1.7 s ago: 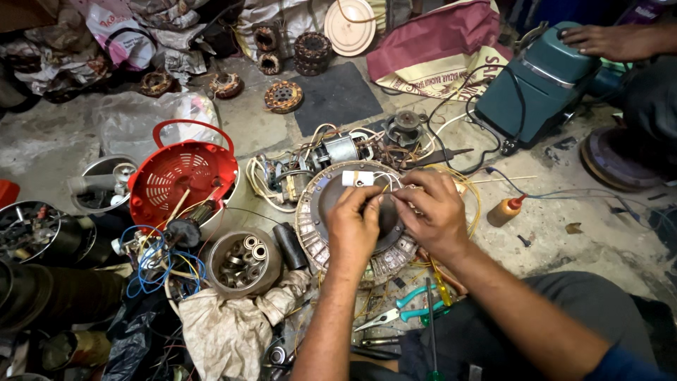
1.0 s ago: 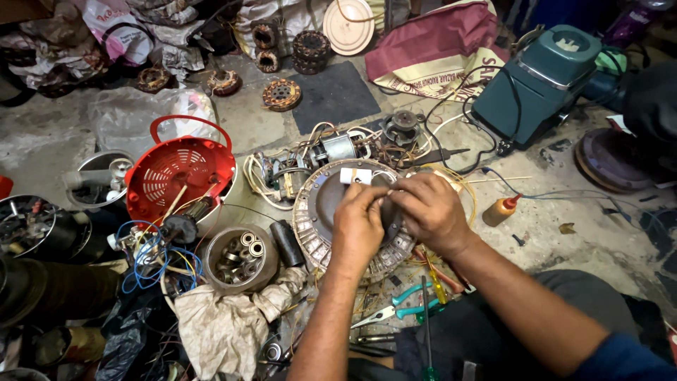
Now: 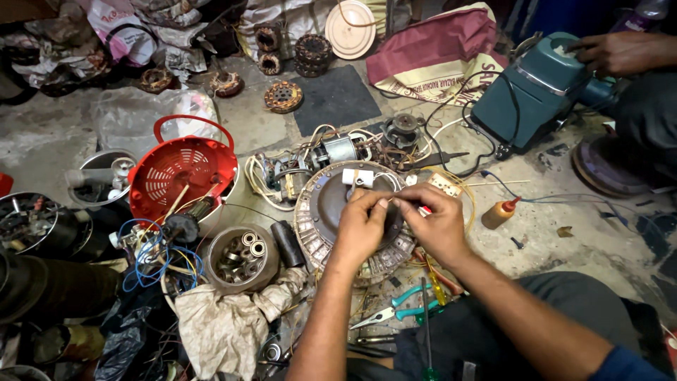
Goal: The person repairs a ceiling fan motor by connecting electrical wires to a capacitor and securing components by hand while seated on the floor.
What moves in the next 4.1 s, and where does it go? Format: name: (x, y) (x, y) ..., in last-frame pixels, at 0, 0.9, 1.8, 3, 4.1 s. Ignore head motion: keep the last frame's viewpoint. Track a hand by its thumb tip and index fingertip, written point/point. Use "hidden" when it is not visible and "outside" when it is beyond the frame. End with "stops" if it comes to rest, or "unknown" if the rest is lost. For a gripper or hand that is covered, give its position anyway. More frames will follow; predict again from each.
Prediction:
white capacitor with wires: (358, 178) (358, 177) (360, 181) (363, 178) (370, 195)
left hand: (384, 203)/(391, 195) (385, 203)/(388, 193) (385, 204)/(389, 193) (385, 203)/(389, 193) (334, 208)/(321, 169)
right hand: (401, 204)/(402, 197) (403, 204)/(400, 204) (402, 207)/(405, 192) (397, 204)/(399, 200) (393, 178)/(367, 109)

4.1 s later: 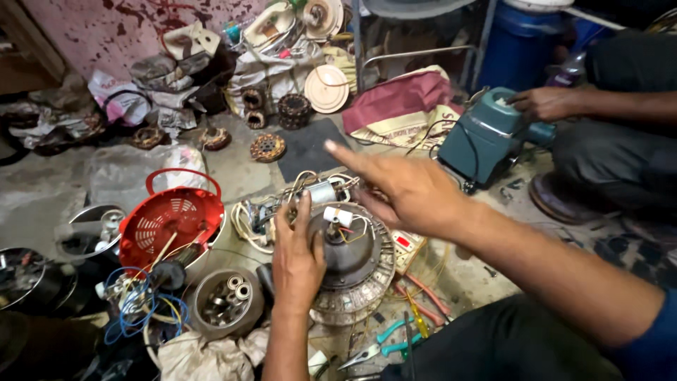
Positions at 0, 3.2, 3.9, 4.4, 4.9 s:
left hand: (314, 231)/(301, 195) outside outside outside unknown

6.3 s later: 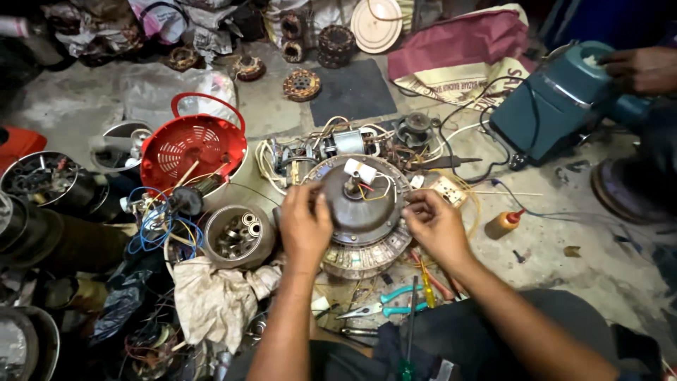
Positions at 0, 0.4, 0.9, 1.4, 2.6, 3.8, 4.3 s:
left hand: (320, 198)/(317, 186) (368, 206)/(366, 193) (382, 217)/(380, 208) (384, 193)/(388, 184) (386, 195)/(387, 187) stops
right hand: (403, 212)/(407, 201) (399, 201)/(398, 202) (408, 191)/(404, 191) (402, 191)/(403, 189) (400, 196)/(401, 189) (404, 189)/(403, 191) (407, 195)/(406, 193)

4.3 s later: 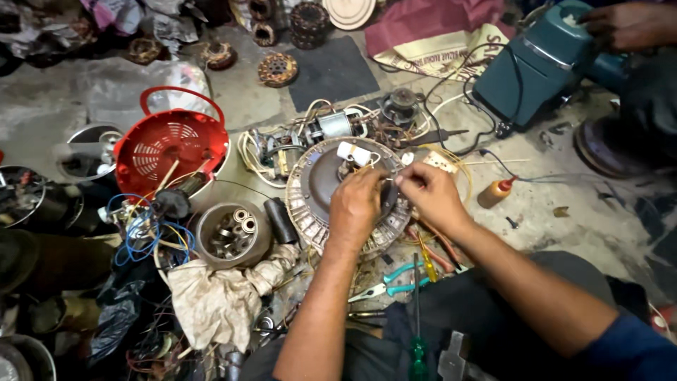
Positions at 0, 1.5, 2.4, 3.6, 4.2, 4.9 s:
round ceiling fan motor: (332, 185) (332, 185) (332, 185) (363, 196) stops
white capacitor with wires: (354, 155) (352, 153) (355, 152) (354, 155) (342, 154) (339, 161)
left hand: (379, 183)/(384, 172) (378, 179)/(384, 174) (377, 180)/(382, 167) (339, 179)/(330, 150) (351, 180)/(331, 146) (354, 167)/(340, 163)
right hand: (400, 177)/(399, 175) (397, 181)/(395, 185) (399, 174)/(401, 178) (433, 274)/(425, 262) (431, 275)/(431, 267) (442, 265)/(437, 243)

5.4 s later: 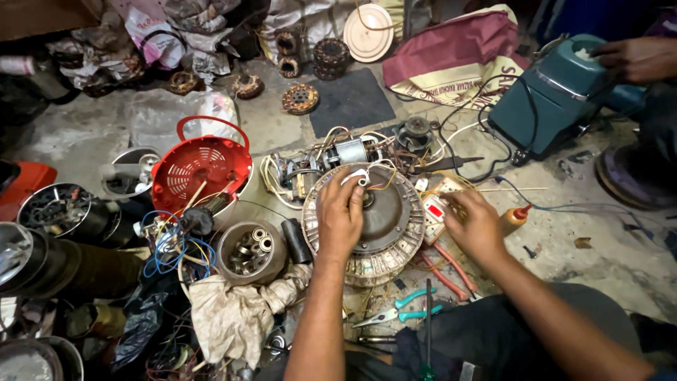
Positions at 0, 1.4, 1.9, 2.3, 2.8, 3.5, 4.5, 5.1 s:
round ceiling fan motor: (374, 212) (369, 206) (372, 200) (373, 206) (367, 206) (360, 196) (380, 212) (368, 226)
yellow tester screwdriver: hidden (418, 72) (409, 168) (407, 176) (405, 188) (405, 187) (405, 184) (393, 178)
left hand: (360, 187)/(359, 176) (361, 207)/(344, 172) (368, 198)/(347, 162) (371, 199)/(346, 166) (368, 207)/(346, 166) (377, 202)/(372, 200) (377, 183)/(361, 163) (362, 184)/(359, 181)
right hand: (445, 207)/(444, 193) (409, 63)/(402, 52) (403, 177)/(398, 160) (390, 189)/(394, 176) (381, 192)/(386, 187) (381, 190)/(381, 189) (381, 195)/(380, 197) (371, 195)/(376, 194)

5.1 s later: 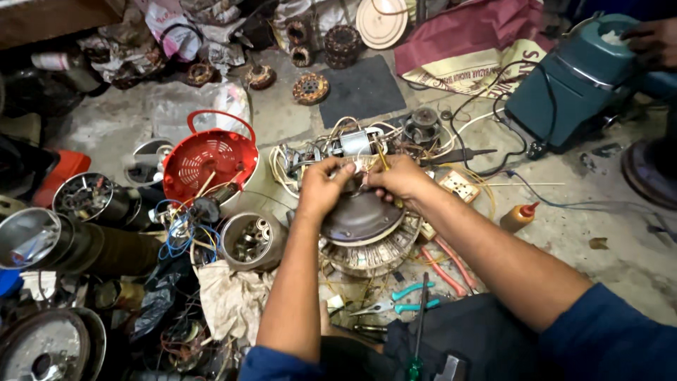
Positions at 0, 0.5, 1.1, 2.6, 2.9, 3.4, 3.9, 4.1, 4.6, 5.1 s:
round ceiling fan motor: (360, 210) (358, 208) (361, 186) (360, 211) (361, 203) (360, 202) (361, 202) (374, 197) (370, 183) (385, 199)
white capacitor with wires: (354, 166) (357, 160) (365, 158) (356, 160) (363, 157) (363, 155) (363, 156) (375, 148) (361, 177) (379, 159)
left hand: (354, 169)/(352, 166) (351, 163)/(346, 161) (353, 163)/(355, 161) (345, 168)/(340, 162) (360, 157)/(360, 156) (359, 157)/(360, 158) (359, 158)/(358, 159) (370, 152)/(366, 145) (388, 153)/(386, 142) (373, 172)/(369, 164)
right hand: (364, 179)/(369, 178) (367, 171)/(370, 168) (376, 182)/(368, 171) (364, 183)/(363, 171) (370, 176)/(373, 169) (367, 175)/(370, 166) (365, 178)/(368, 170) (380, 170)/(380, 163) (384, 204)/(374, 193) (394, 184)/(387, 173)

